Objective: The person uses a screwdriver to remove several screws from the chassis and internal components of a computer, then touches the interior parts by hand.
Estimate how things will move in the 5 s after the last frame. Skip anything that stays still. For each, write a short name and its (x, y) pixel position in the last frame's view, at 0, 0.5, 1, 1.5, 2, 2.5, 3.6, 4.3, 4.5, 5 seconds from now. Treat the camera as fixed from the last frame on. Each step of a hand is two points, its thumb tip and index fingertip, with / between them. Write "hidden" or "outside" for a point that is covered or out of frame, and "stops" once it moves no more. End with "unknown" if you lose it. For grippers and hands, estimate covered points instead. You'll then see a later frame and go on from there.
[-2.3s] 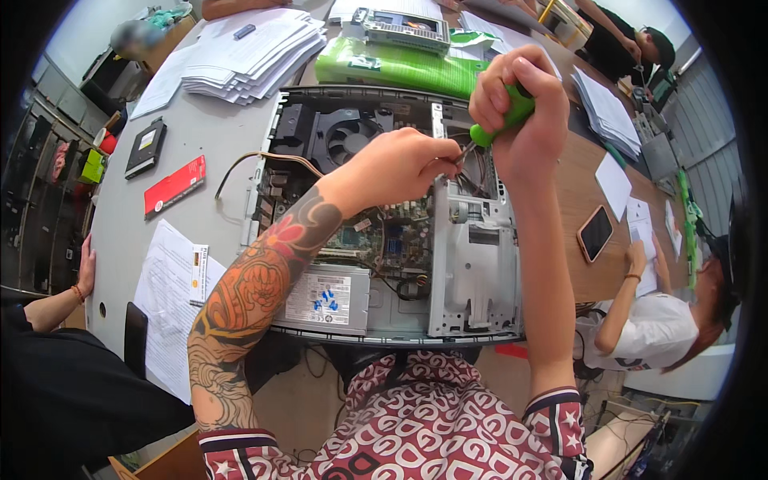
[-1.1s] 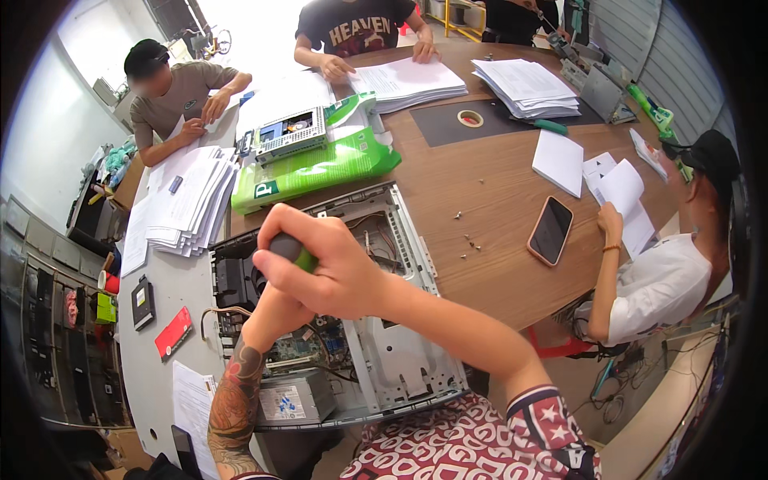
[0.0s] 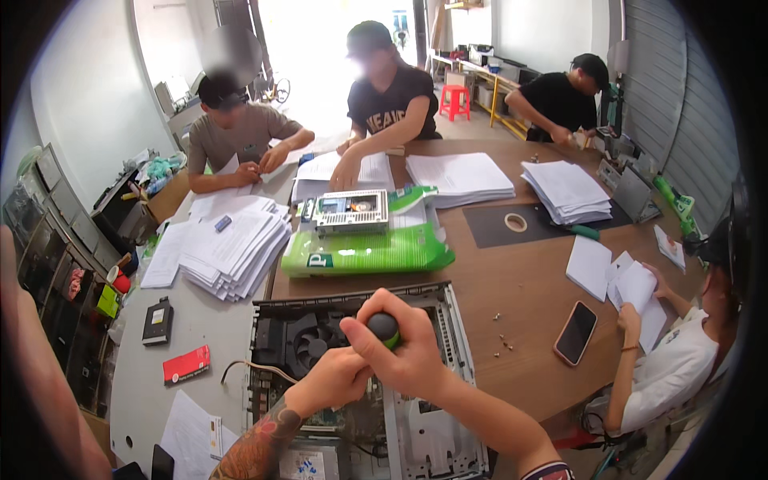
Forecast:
green and black screwdriver: (383, 332) (410, 331) (373, 329) (433, 319) (386, 347) (373, 343) (386, 327) (414, 326) (398, 331) (376, 309)
left hand: (369, 369)/(378, 361) (382, 365)/(394, 352) (363, 368)/(375, 355) (383, 367)/(391, 360) (374, 374)/(379, 361) (376, 375)/(380, 356) (370, 362)/(384, 344) (380, 368)/(389, 363) (371, 369)/(386, 350) (364, 359)/(374, 338)
right hand: (341, 326)/(360, 329) (365, 318)/(384, 326) (332, 331)/(353, 327) (382, 305)/(398, 314) (339, 336)/(364, 336) (330, 341)/(355, 340) (341, 321)/(364, 323) (358, 318)/(377, 325) (348, 322)/(370, 327) (346, 301)/(363, 309)

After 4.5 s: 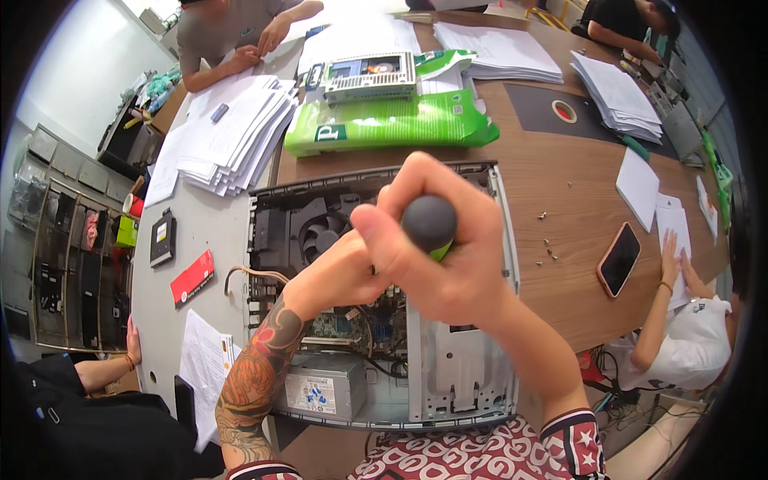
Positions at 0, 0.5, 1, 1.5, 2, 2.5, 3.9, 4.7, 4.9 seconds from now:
green and black screwdriver: (428, 230) (399, 198) (427, 182) (457, 227) (407, 217) (389, 234) (596, 212) (566, 234) (564, 238)
left hand: (392, 274)/(411, 250) (383, 263)/(397, 235) (338, 213)/(353, 208) (357, 229)/(368, 223) (359, 239)/(363, 234) (359, 256)/(360, 246) (407, 275)/(411, 269) (394, 274)/(402, 260) (380, 256)/(395, 240)
right hand: (354, 224)/(389, 231) (352, 189)/(379, 201) (370, 177)/(396, 195) (396, 193)/(419, 221) (342, 232)/(384, 233) (344, 270)/(373, 252) (667, 185)/(651, 196) (620, 189)/(611, 214) (632, 167)/(619, 212)

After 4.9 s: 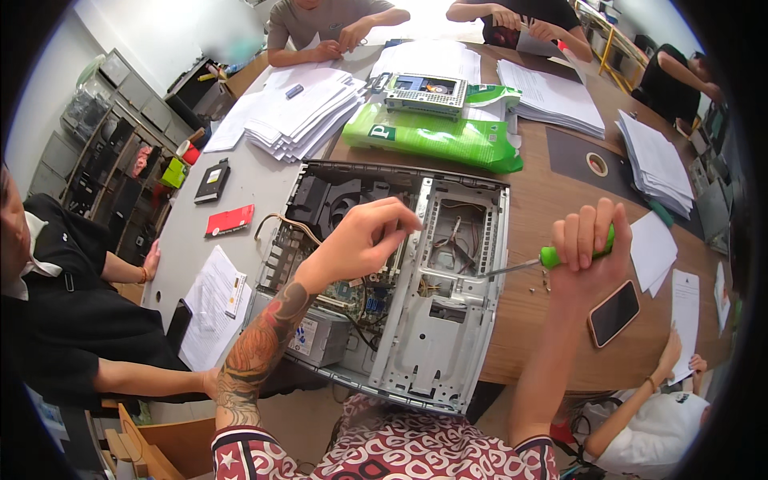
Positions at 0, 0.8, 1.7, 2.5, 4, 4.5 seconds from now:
green and black screwdriver: (550, 257) (440, 225) (453, 207) (442, 203) (434, 218) (430, 215)
left hand: (394, 236)/(410, 226) (420, 252)/(427, 243) (416, 253)/(424, 244) (418, 251)/(428, 237) (419, 248)/(427, 249) (414, 248)/(431, 246)
right hand: (625, 205)/(605, 244) (422, 173)/(442, 199) (379, 206)/(411, 220) (374, 201)/(418, 220) (397, 189)/(431, 173) (388, 181)/(433, 179)

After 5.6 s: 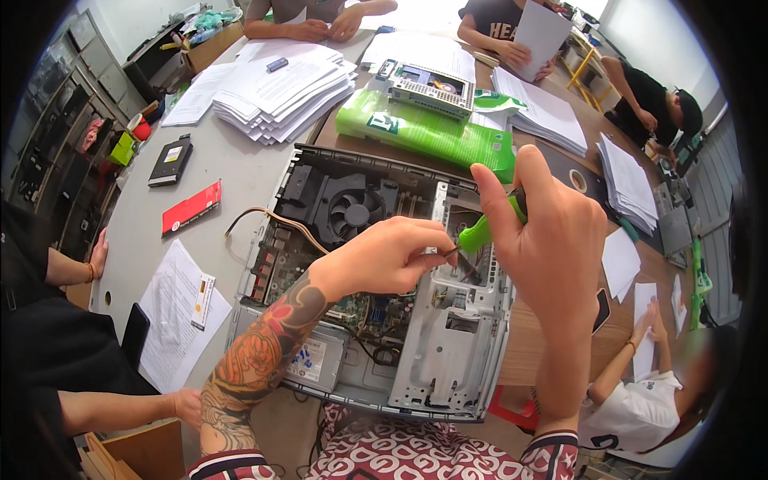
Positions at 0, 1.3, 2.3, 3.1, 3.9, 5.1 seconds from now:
green and black screwdriver: (480, 230) (465, 236) (476, 245) hidden (433, 205) (468, 236)
left hand: (432, 264)/(451, 257) (437, 261)/(439, 252) (434, 263)/(444, 258) (404, 265)/(421, 244) (418, 265)/(422, 254) (427, 258)/(444, 252)
right hand: (478, 181)/(518, 193) (454, 223)/(491, 205) (476, 200)/(522, 226) (413, 185)/(433, 173) (435, 199)/(465, 178) (465, 239)/(481, 215)

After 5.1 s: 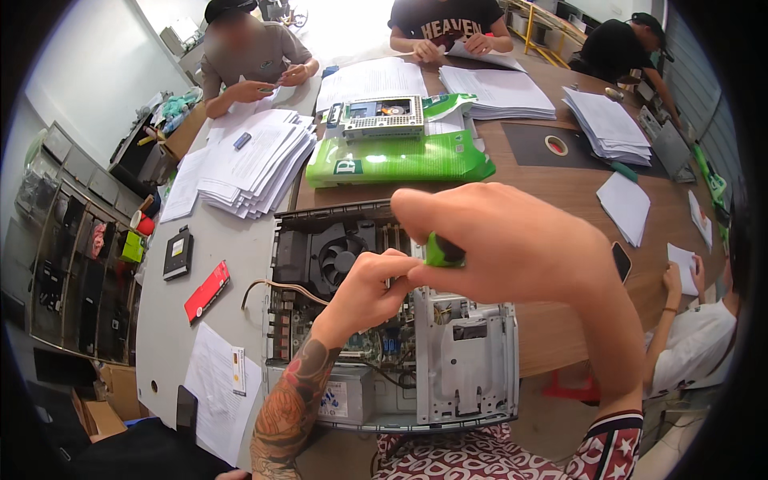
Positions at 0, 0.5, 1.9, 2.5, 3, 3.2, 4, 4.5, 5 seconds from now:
green and black screwdriver: (439, 252) (431, 222) (440, 235) (409, 220) (428, 243) (432, 248) (439, 236) (447, 222) (462, 244)
left hand: (416, 281)/(428, 271) (408, 277)/(423, 267) (407, 287)/(430, 267) (398, 284)/(420, 275) (410, 277)/(423, 271) (408, 279)/(420, 271) (409, 278)/(427, 270) (418, 274)/(434, 265) (427, 276)/(431, 263)
right hand: (424, 261)/(433, 233) (401, 256)/(430, 212) (365, 222)/(403, 248) (362, 259)/(404, 256) (370, 226)/(408, 243) (374, 257)/(414, 268) (381, 237)/(420, 257) (389, 252)/(418, 257) (430, 194)/(444, 221)

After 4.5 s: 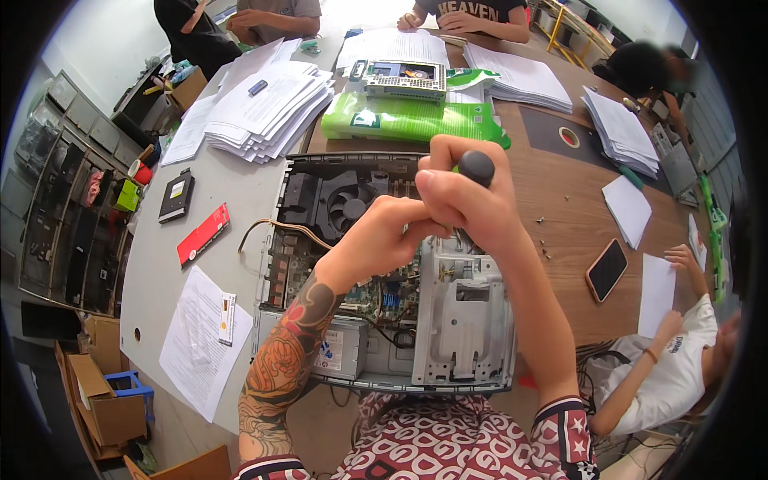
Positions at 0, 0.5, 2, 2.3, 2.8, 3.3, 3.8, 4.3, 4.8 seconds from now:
green and black screwdriver: (470, 175) (482, 200) (520, 231) (521, 230) (519, 232) (522, 231) (530, 229) (503, 220) (504, 218)
left hand: (430, 228)/(448, 221) (439, 231)/(445, 219) (419, 257)/(426, 237) (423, 248)/(425, 238) (434, 239)/(424, 243) (436, 235)/(425, 242) (429, 229)/(420, 222) (412, 237)/(407, 232) (412, 244)/(413, 231)
right hand: (418, 188)/(443, 201) (464, 140)/(473, 170) (561, 190)/(552, 212) (559, 189)/(547, 209) (557, 190)/(546, 209) (557, 192)/(548, 210) (552, 197)/(549, 209) (537, 182)/(518, 200) (548, 183)/(530, 195)

